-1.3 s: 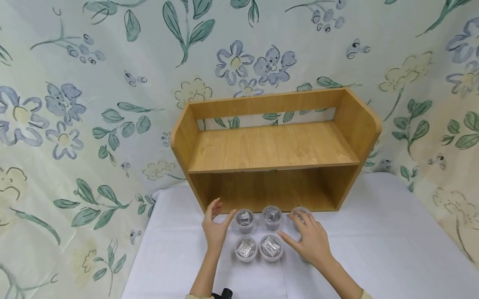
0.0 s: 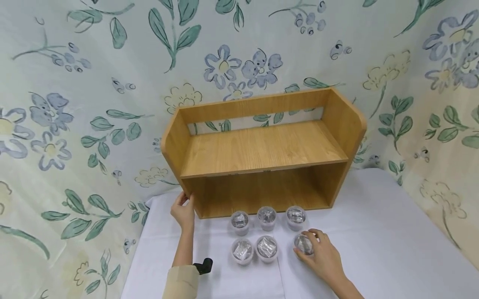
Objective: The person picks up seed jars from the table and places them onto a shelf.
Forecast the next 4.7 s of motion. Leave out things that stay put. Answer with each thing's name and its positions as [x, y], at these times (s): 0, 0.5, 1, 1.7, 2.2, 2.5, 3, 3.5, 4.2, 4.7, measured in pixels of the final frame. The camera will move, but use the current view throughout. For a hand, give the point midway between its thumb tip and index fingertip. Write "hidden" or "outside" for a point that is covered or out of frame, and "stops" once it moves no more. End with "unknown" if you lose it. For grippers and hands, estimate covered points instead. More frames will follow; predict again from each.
clear seed jar with red label: [304, 246] [303, 245] [303, 243] [309, 216] [310, 205] [312, 196] [315, 183] [313, 161] [310, 142] [310, 140]
right hand: [303, 243] [301, 242] [302, 243] [307, 217] [309, 205] [312, 195] [314, 179] [311, 154] [308, 134] [308, 133]

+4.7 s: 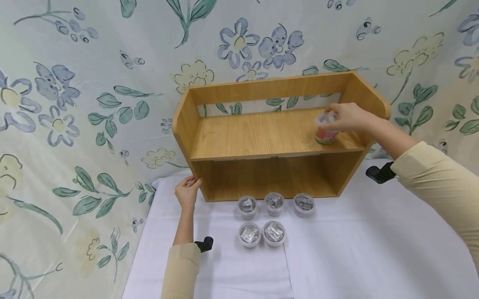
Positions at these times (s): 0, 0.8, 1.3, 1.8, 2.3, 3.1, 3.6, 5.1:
right hand: [326, 119] [329, 112] [335, 117] [324, 140] [317, 154] [304, 174] [294, 188] [271, 234]

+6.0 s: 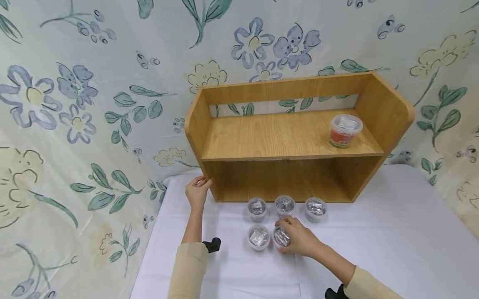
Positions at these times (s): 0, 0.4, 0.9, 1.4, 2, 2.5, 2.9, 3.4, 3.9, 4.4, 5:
clear seed jar with red label: [282, 238] [284, 232] [288, 225] [292, 203] [291, 181] [292, 153] [289, 142] [285, 134] stops
right hand: [282, 240] [284, 235] [287, 227] [290, 206] [291, 183] [291, 151] [288, 137] [284, 128] [284, 129] [285, 121] [293, 121]

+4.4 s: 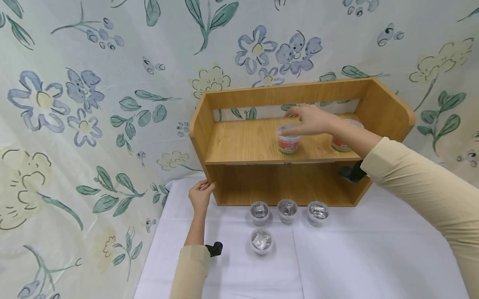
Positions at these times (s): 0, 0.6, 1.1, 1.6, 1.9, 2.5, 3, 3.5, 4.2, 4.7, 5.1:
clear seed jar with red label: [261, 242] [261, 242] [261, 242] [261, 242] [261, 242] [261, 242] [261, 242] [260, 240] [259, 241] [259, 241] [260, 230]
right hand: [288, 125] [295, 125] [296, 149] [283, 175] [277, 183] [261, 211] [260, 235] [258, 243] [259, 245] [259, 245] [260, 232]

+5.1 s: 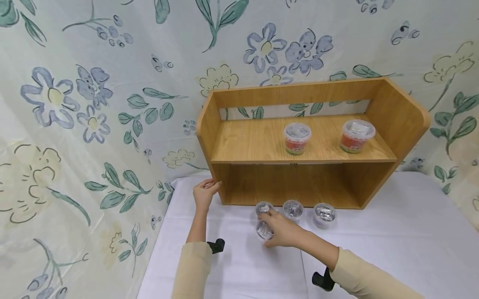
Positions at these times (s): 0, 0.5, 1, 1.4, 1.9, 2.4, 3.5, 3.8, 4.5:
clear seed jar with red label: [265, 231] [268, 214] [267, 193] [263, 173] [247, 151] [237, 140] stops
right hand: [265, 233] [267, 217] [266, 195] [262, 174] [246, 148] [235, 136] [240, 125] [247, 136] [254, 168]

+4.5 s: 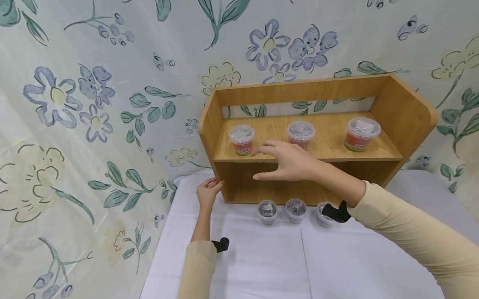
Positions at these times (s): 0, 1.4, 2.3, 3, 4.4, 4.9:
clear seed jar with foil packet: [325, 214] [325, 214] [325, 214] [325, 214] [331, 207] [336, 196]
right hand: [256, 168] [282, 186] [306, 191] [319, 207] [328, 209] [334, 198]

